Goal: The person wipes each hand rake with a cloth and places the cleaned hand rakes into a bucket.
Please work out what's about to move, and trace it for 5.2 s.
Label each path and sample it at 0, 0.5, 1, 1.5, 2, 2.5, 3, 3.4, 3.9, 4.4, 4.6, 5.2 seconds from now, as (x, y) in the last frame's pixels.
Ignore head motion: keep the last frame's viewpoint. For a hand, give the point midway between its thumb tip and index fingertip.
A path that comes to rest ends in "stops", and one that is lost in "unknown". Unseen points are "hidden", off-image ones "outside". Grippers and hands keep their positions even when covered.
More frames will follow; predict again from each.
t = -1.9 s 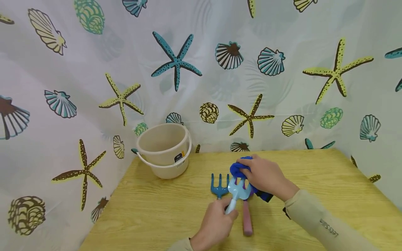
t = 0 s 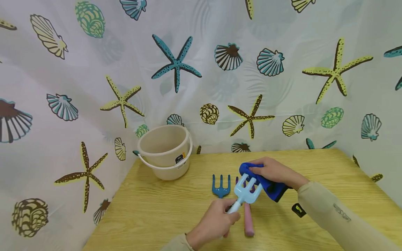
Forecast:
light blue hand rake: (241, 199) (233, 194) (236, 200) (236, 197) (230, 200) (230, 200) (235, 198) (231, 198) (231, 199) (231, 199) (231, 199) (232, 196)
blue cloth: (264, 181) (269, 181) (264, 182) (261, 178) (237, 181) (236, 182) (242, 171) (233, 178) (236, 178) (240, 170) (240, 171) (253, 171)
right hand: (246, 164) (251, 164) (247, 165) (246, 163) (234, 178) (234, 180) (239, 170) (231, 178) (233, 179) (237, 167) (238, 171) (246, 168)

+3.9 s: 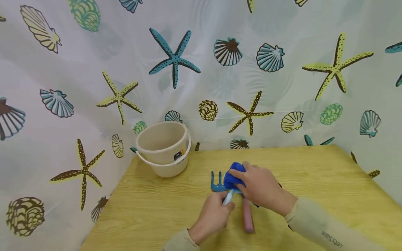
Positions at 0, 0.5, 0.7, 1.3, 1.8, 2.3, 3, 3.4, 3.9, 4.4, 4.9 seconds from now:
blue cloth: (235, 176) (239, 167) (240, 169) (252, 168) (242, 176) (239, 182) (257, 168) (257, 167) (251, 171) (237, 171) (238, 177)
left hand: (233, 201) (233, 202) (234, 200) (235, 199) (233, 197) (234, 196) (232, 193) (230, 189) (232, 192) (236, 193) (231, 190)
right hand: (233, 176) (236, 165) (237, 169) (245, 166) (239, 177) (237, 181) (250, 161) (252, 159) (246, 167) (235, 172) (237, 178)

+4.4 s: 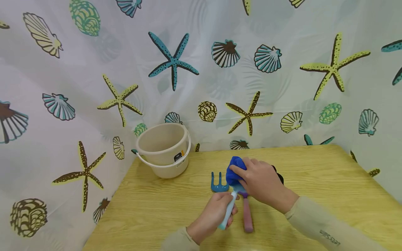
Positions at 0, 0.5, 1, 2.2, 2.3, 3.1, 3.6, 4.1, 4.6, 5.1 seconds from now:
light blue hand rake: (234, 196) (226, 193) (228, 196) (236, 199) (237, 199) (186, 155) (160, 132) (156, 138) hidden hidden
blue cloth: (236, 172) (237, 177) (235, 182) (233, 179) (235, 180) (254, 175) (259, 175) (269, 179) (277, 181) (275, 180)
left hand: (235, 193) (230, 190) (231, 194) (239, 198) (238, 196) (192, 161) (164, 136) (162, 134) (164, 143) (169, 141)
right hand: (234, 172) (236, 178) (234, 182) (230, 178) (234, 179) (250, 175) (253, 176) (263, 180) (271, 182) (269, 180)

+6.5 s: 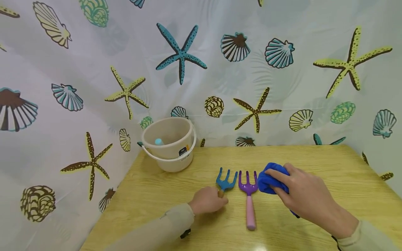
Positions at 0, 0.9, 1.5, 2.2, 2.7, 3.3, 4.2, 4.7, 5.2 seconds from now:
blue cloth: (272, 178) (257, 175) (242, 182) (236, 176) (238, 179) (238, 182) (245, 177) (245, 180) (240, 181)
teal hand rake with wooden handle: (222, 191) (230, 192) (234, 197) (231, 194) (233, 197) (230, 198) (226, 195) (228, 197) (230, 196)
left hand: (223, 200) (232, 199) (235, 201) (234, 197) (236, 201) (234, 201) (230, 199) (233, 200) (235, 201)
right hand: (267, 179) (253, 175) (241, 183) (233, 177) (235, 178) (237, 184) (244, 178) (243, 180) (239, 181)

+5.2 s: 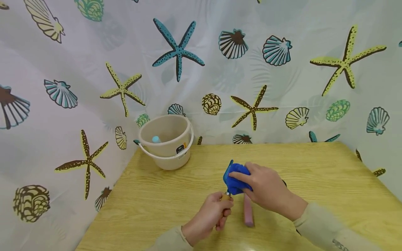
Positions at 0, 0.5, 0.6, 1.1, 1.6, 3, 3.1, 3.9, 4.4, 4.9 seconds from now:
blue cloth: (238, 178) (243, 167) (244, 165) (232, 173) (236, 163) (236, 178) (235, 179) (233, 180) (239, 185) (240, 188)
right hand: (237, 178) (240, 169) (241, 167) (230, 172) (234, 165) (234, 178) (234, 179) (231, 179) (237, 188) (239, 189)

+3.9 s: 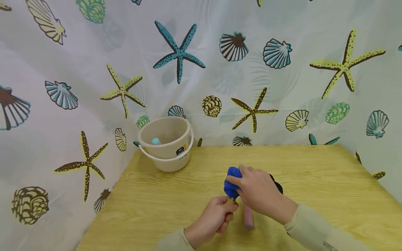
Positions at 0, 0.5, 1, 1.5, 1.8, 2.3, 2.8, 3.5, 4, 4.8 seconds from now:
blue cloth: (233, 182) (239, 188) (241, 190) (247, 182) (253, 170) (241, 184) (244, 180) (242, 181) (245, 170) (237, 173)
teal hand rake with wooden handle: (232, 199) (227, 195) (225, 193) (224, 194) (224, 193) (225, 190) (228, 195) (231, 197) (227, 198) (231, 197)
left hand: (236, 202) (231, 199) (230, 199) (231, 197) (230, 197) (231, 194) (233, 199) (237, 201) (233, 202) (237, 201)
right hand: (231, 181) (237, 190) (240, 191) (247, 181) (253, 171) (240, 185) (243, 180) (241, 180) (243, 171) (236, 171)

